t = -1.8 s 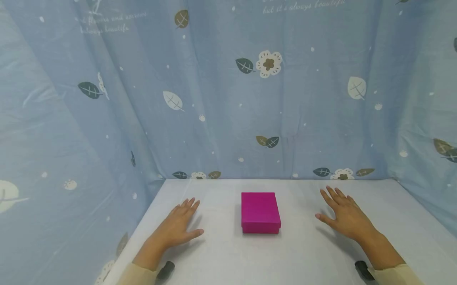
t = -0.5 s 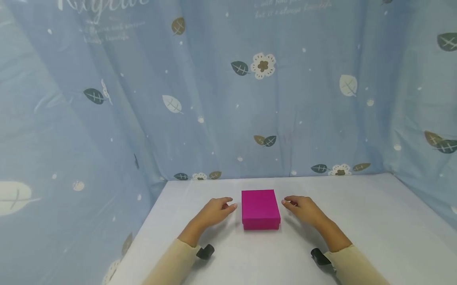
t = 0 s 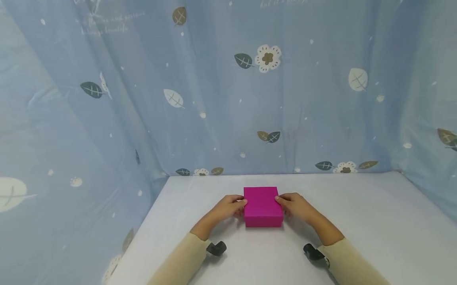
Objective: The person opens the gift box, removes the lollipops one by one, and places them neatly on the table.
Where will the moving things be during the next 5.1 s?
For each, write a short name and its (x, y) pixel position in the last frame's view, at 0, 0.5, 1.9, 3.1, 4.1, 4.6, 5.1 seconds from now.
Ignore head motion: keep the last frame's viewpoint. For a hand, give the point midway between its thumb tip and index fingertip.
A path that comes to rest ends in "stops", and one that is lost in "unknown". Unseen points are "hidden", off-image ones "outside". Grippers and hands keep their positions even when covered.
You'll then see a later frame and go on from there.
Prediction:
magenta gift box lid: (263, 203) (261, 201) (298, 188) (342, 212) (376, 243) (381, 246) (382, 248)
left hand: (244, 203) (244, 198) (278, 182) (328, 217) (366, 256) (369, 263) (365, 258)
right hand: (275, 201) (275, 198) (317, 184) (370, 213) unknown

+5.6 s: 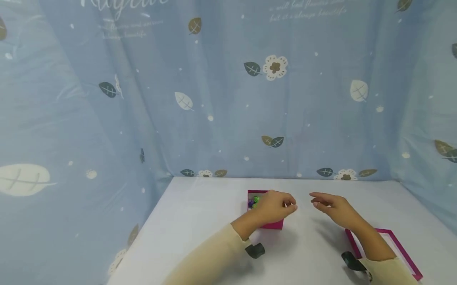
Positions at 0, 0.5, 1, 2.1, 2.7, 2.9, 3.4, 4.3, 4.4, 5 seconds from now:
pink lollipop: (275, 207) (275, 207) hidden (251, 187) (238, 195) (240, 195) stops
left hand: (298, 210) (272, 198) (275, 211) (253, 190) (239, 198) (240, 198) (241, 198) (241, 192) (244, 189) (259, 197)
right hand: (314, 202) (282, 197) (278, 203) stops

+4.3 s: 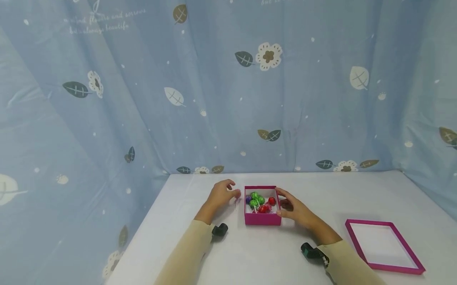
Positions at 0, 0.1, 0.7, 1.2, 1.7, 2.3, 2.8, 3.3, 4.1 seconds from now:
green lollipop: (254, 196) (254, 196) (254, 195) (255, 195) (258, 197) (257, 196) (259, 192) (254, 185) (233, 184)
left hand: (238, 190) (241, 187) (256, 194) (257, 197) (261, 202) (261, 198) (261, 194) (255, 186) (234, 185)

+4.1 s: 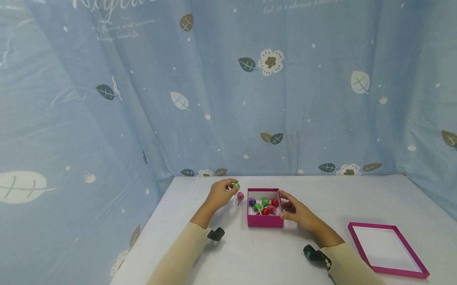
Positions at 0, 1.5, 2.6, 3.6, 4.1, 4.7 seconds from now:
green lollipop: (236, 186) (229, 193) hidden (228, 193) stops
left hand: (237, 186) (230, 194) (240, 188) (260, 205) (259, 210) (261, 205)

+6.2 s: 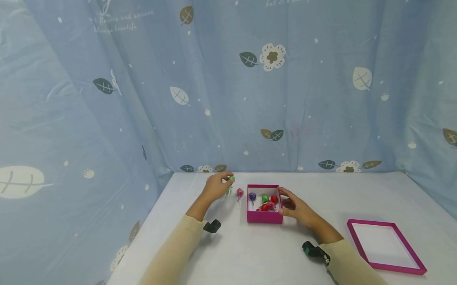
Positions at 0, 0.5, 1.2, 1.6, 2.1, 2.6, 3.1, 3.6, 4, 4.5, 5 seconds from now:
green lollipop: (231, 179) (219, 182) (217, 187) stops
left hand: (232, 179) (219, 182) (217, 188) (217, 189) (216, 185) (225, 182) (247, 183) (262, 189) (265, 195) (267, 198) (268, 199)

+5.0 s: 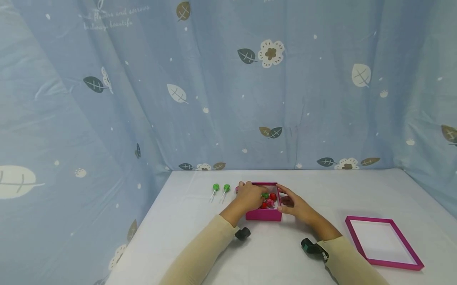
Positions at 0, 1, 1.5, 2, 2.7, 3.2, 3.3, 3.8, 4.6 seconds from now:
green lollipop: (266, 196) (262, 195) (263, 187) (254, 182) (249, 181) (228, 172) (221, 172) (207, 179) (206, 184)
left hand: (267, 197) (263, 196) (265, 187) (256, 183) (252, 182) (229, 172) (223, 172) (208, 179) (206, 185)

